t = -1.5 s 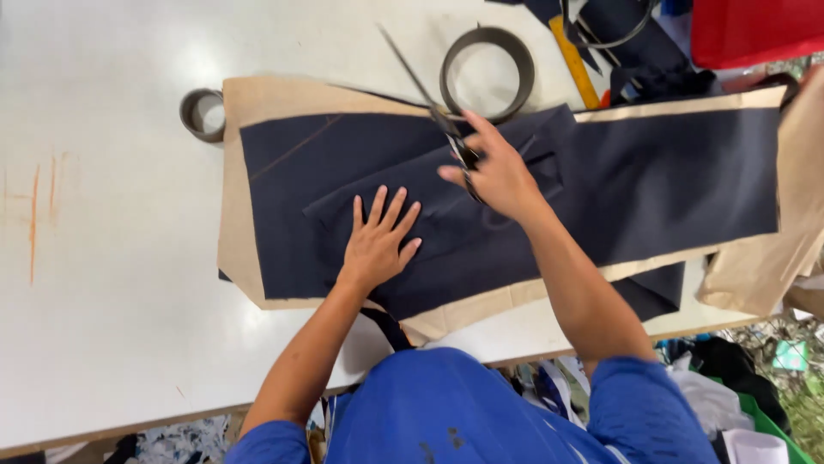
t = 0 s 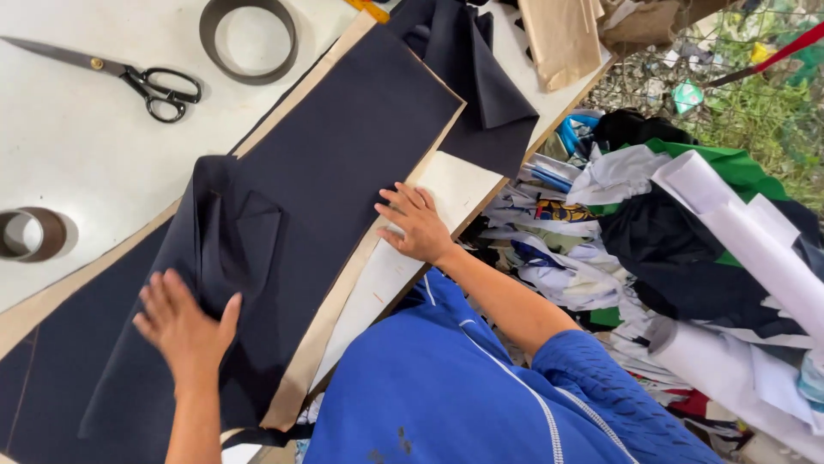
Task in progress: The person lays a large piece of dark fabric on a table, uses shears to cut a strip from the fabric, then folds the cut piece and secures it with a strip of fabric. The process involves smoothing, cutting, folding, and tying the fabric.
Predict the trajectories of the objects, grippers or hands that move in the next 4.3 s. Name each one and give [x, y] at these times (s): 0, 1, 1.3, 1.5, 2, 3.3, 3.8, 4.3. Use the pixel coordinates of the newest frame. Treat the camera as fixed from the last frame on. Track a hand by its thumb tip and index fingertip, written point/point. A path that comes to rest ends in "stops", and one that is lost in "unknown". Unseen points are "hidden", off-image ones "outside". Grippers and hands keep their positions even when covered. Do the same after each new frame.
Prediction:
long narrow navy fabric strip: hidden outside outside outside outside [234, 146] hidden hidden
irregular navy fabric offcut: [479, 90] [511, 25] [353, 204] [253, 252] [254, 258] [252, 248] [252, 248] [186, 333]
wide navy fabric band: hidden hidden hidden hidden hidden hidden [183, 1] [240, 186]
left hand: [231, 299]/[170, 277] [416, 177]/[375, 144] [337, 241]/[334, 272] [208, 290]/[202, 284] [270, 247]/[229, 248] [297, 203]/[255, 201] [269, 229]/[251, 221] [182, 360]/[196, 385]
right hand: [378, 229]/[376, 207] [482, 71]/[476, 70] [459, 66]/[437, 52] [453, 10]/outside outside unknown

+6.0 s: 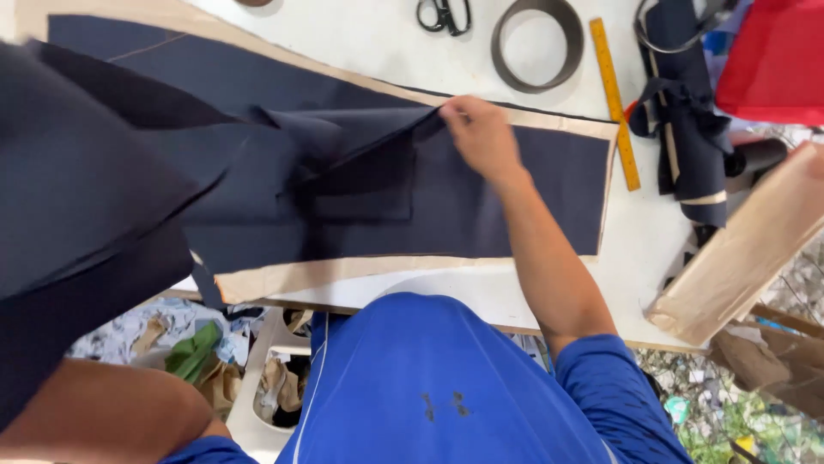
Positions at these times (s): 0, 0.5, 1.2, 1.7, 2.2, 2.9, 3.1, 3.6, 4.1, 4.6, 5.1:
large navy fabric panels with brown paper pattern: [348, 168] [348, 168] [348, 168] [348, 168] [348, 168] [348, 168] [348, 168] [348, 168] [329, 183] [258, 169] [252, 159]
long narrow navy fabric strip: hidden hidden [504, 180] [591, 229] [697, 286] [594, 261] [610, 269] [646, 269] stops
folded rectangular navy fabric piece: [309, 161] [199, 187] stops
irregular navy fabric offcut: hidden hidden [161, 169] [274, 180] [322, 161] [269, 163] stops
wide navy fabric band: hidden hidden [239, 139] [321, 99] stops
right hand: [447, 109]/[443, 109] [353, 184]/[347, 152] [537, 198]/[518, 176] [638, 246]/[657, 207] outside [591, 257]/[609, 250] [568, 261]/[578, 256] [553, 226]/[568, 219] [542, 224]/[552, 223] [421, 199]/[433, 142] [433, 240]/[401, 230]

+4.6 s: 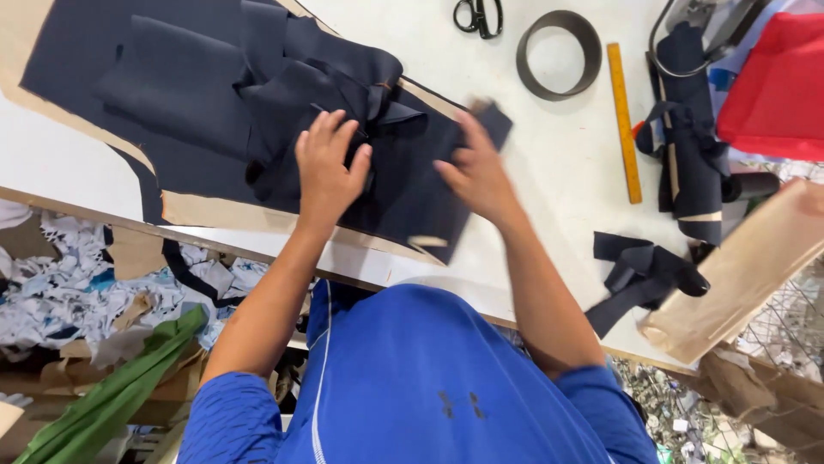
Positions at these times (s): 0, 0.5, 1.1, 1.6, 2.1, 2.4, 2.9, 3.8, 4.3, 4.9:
large navy fabric panels with brown paper pattern: [290, 135] [277, 129] [290, 152] [291, 168] [281, 157] [286, 163] [289, 161] [291, 167] [306, 169] [303, 175]
folded rectangular navy fabric piece: [193, 88] [193, 88] [181, 103] [215, 142] [215, 142] [215, 142] [215, 142] [215, 142] [215, 142] [260, 173]
irregular navy fabric offcut: [309, 129] [309, 129] [294, 155] [309, 189] [304, 190] [295, 192] [294, 199] [292, 213] hidden hidden
wide navy fabric band: [328, 54] [328, 54] [336, 101] [344, 156] [344, 156] [344, 156] [344, 156] [344, 156] [345, 171] [348, 190]
left hand: [367, 148]/[354, 122] [325, 148]/[315, 115] [322, 177]/[319, 141] [374, 290]/[365, 253] [355, 265]/[354, 249] [332, 235]/[335, 225] [356, 260]/[340, 225] [335, 253]/[326, 227] [342, 249]/[334, 220] [339, 252]/[340, 216]
right hand: [447, 169]/[466, 116] [448, 222]/[420, 207] [402, 262]/[413, 260] [369, 256]/[381, 253] [348, 218]/[344, 210] [352, 228]/[352, 214] [360, 241]/[358, 227] [357, 237]/[347, 219] [362, 242]/[353, 217] [360, 233]/[350, 214]

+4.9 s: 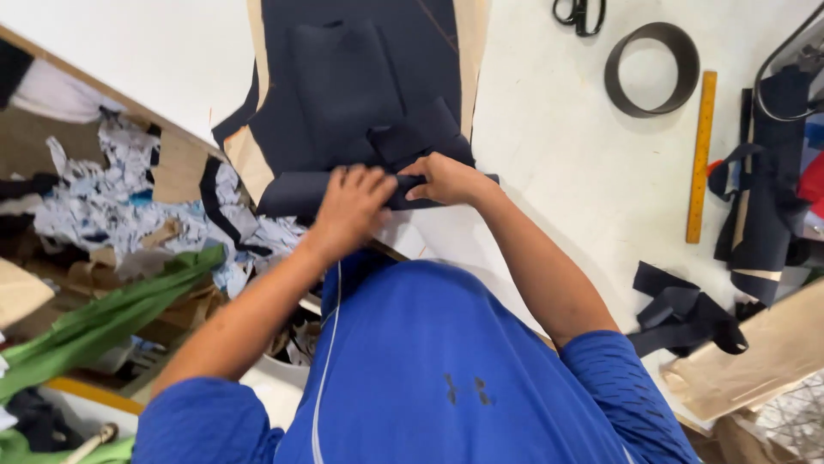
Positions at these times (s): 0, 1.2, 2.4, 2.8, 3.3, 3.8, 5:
large navy fabric panels with brown paper pattern: [360, 129] [378, 119] [378, 152] [380, 135] [374, 152] [378, 138] [396, 148]
folded rectangular navy fabric piece: [345, 90] [363, 80] hidden hidden hidden hidden hidden
left hand: [378, 210]/[390, 174] [383, 187]/[394, 153] [392, 203]/[402, 159] [390, 194]/[409, 148] [374, 201]/[401, 156] [390, 184]/[404, 137] [411, 177]/[425, 124]
right hand: [404, 195]/[399, 175] [411, 181]/[407, 159] [422, 203]/[419, 170] [417, 206]/[419, 153] [454, 137]/[448, 110] [411, 187]/[413, 144] [430, 170]/[425, 129]

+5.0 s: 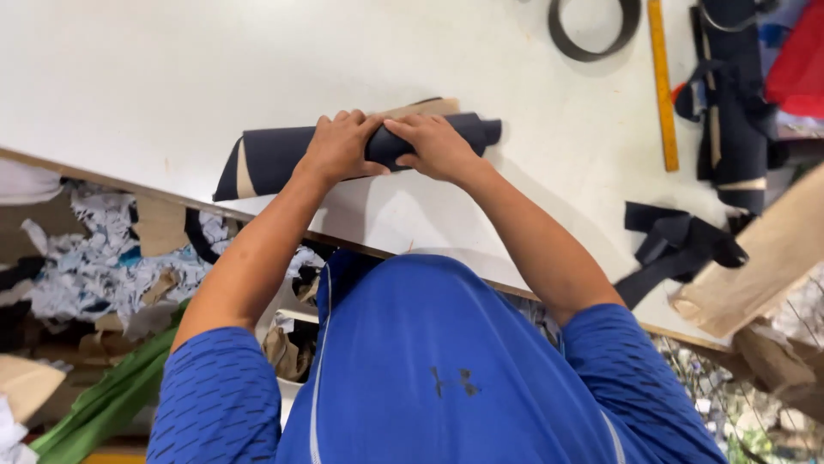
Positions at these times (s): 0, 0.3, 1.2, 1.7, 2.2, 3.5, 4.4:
large navy fabric panels with brown paper pattern: [360, 148] [399, 144] [574, 176] [423, 147] [523, 133] [542, 174] [542, 174]
long narrow navy fabric strip: [677, 242] [677, 242] [677, 242] [598, 165] [518, 128] [477, 201] [444, 191]
left hand: [384, 174]/[384, 117] [393, 165]/[369, 125] [451, 182]/[440, 154] [341, 163]/[328, 145] [431, 163]/[405, 128] [461, 186]/[468, 195] [428, 198]/[435, 214]
right hand: [399, 162]/[384, 123] [406, 178]/[415, 157] [563, 201]/[590, 181] [431, 164]/[456, 128] [538, 183]/[565, 175] [513, 238]/[498, 192] [461, 192]/[454, 190]

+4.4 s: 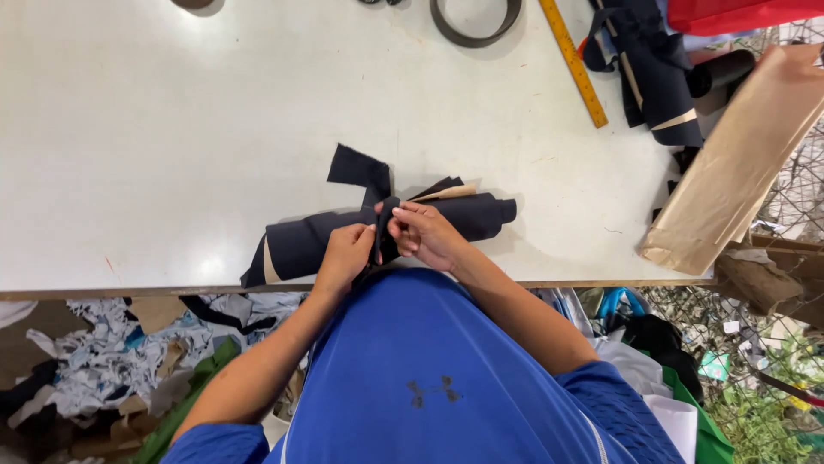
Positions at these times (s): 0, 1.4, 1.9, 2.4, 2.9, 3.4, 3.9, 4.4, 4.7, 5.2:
large navy fabric panels with brown paper pattern: [380, 232] [369, 216] [378, 206] [374, 208] [358, 225] [358, 225] [358, 225] [344, 240] [368, 212] [374, 211]
long narrow navy fabric strip: [382, 213] [397, 204] [373, 204] [386, 203] [380, 212] [376, 226] [370, 215] [384, 217] [382, 202] [388, 184]
left hand: [367, 225]/[379, 238] [407, 230]/[411, 243] [338, 207]/[348, 226] [369, 220]/[379, 237] [365, 223]/[371, 246] [357, 220]/[358, 239] [340, 232]/[330, 244] [343, 291]/[345, 308] [330, 238]/[334, 250] [339, 234]/[339, 239]
right hand: [391, 214]/[386, 213] [420, 247]/[421, 209] [423, 249]/[426, 204] [419, 249]/[421, 203] [387, 223]/[384, 215] [407, 252]/[420, 238] [416, 131]/[407, 157] [445, 110]/[435, 127] [460, 105]/[447, 118] [381, 188]/[402, 196]

